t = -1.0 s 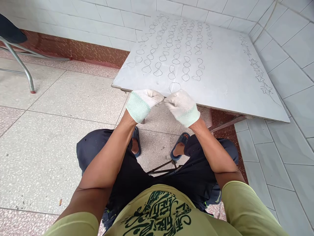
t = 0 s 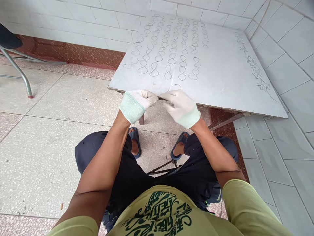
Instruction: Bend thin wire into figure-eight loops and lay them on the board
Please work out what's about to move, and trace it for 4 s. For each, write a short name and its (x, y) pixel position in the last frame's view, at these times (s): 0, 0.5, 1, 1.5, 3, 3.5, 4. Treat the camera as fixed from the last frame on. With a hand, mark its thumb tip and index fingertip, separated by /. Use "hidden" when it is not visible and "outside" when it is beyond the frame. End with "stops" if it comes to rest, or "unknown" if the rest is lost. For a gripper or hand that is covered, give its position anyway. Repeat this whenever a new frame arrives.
right hand: (163, 103)/(156, 100) (189, 76)/(176, 83) (183, 75)/(178, 88) (204, 66)/(194, 83) (164, 98)/(166, 102) (160, 99)/(168, 105) (164, 99)/(167, 103)

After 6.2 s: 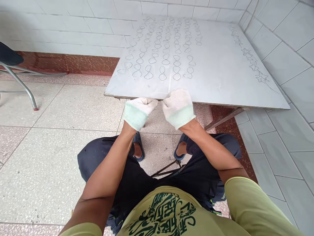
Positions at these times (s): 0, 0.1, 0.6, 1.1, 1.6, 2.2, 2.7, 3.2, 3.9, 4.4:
left hand: (159, 102)/(156, 108) (159, 100)/(158, 106) (157, 99)/(159, 104) (157, 99)/(158, 105) (157, 96)/(156, 101) (159, 94)/(158, 104) (166, 104)/(163, 108) (165, 105)/(162, 107) (160, 102)/(157, 103) (156, 103)/(154, 108)

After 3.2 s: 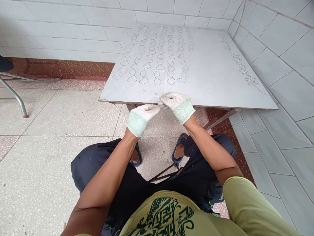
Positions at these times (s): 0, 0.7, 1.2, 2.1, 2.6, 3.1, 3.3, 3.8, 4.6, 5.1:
thin dark wire piece: (157, 100) (158, 100) (153, 107) (152, 110) (152, 112) (151, 109) (152, 110) (153, 109) (151, 106) (151, 109)
left hand: (160, 109)/(158, 111) (156, 106)/(153, 107) (151, 107)/(149, 112) (153, 112)/(147, 117) (152, 115)/(146, 119) (152, 110)/(143, 117) (152, 111)/(146, 117) (154, 108)/(150, 110) (149, 103)/(147, 108) (149, 109)/(146, 112)
right hand: (159, 98)/(158, 102) (159, 100)/(159, 105) (152, 113)/(157, 117) (155, 113)/(162, 118) (155, 115)/(161, 120) (157, 111)/(156, 117) (157, 111)/(162, 119) (158, 109)/(160, 117) (153, 106)/(157, 113) (153, 105)/(155, 110)

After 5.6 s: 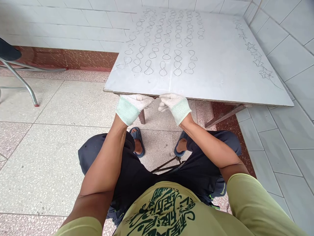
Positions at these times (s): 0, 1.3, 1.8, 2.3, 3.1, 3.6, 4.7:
left hand: (156, 99)/(147, 107) (157, 97)/(152, 103) (160, 105)/(155, 106) (160, 99)/(156, 105) (161, 97)/(160, 103) unknown

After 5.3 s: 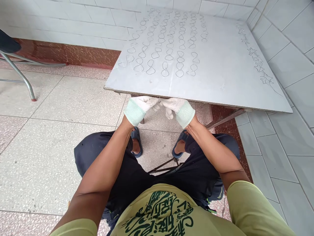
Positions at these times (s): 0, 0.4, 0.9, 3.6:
thin dark wire piece: (161, 102) (160, 102) (160, 106) (160, 109)
left hand: (162, 97)/(158, 107) (159, 97)/(157, 102) (161, 105)/(157, 107) (161, 106)/(154, 109)
right hand: (157, 100)/(163, 108) (159, 103)/(163, 109) (156, 111)/(162, 113) (159, 109)/(162, 119)

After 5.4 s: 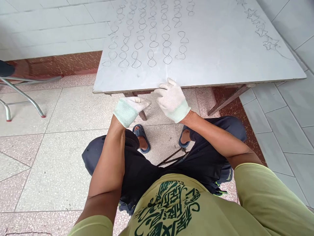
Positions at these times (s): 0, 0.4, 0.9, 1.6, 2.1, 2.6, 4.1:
thin dark wire piece: (154, 100) (155, 96) (154, 93) (154, 94) (151, 92) (152, 92) (151, 95)
left hand: (150, 104)/(149, 106) (154, 100)/(150, 104) (155, 95)/(152, 103) (157, 97)/(154, 104) (151, 93)/(149, 101) (151, 92)/(148, 98) (149, 87)/(148, 99)
right hand: (154, 100)/(153, 106) (155, 97)/(154, 103) (154, 91)/(150, 91) (156, 89)/(151, 93) (154, 93)/(151, 96) (153, 92)/(148, 96) (153, 95)/(151, 101)

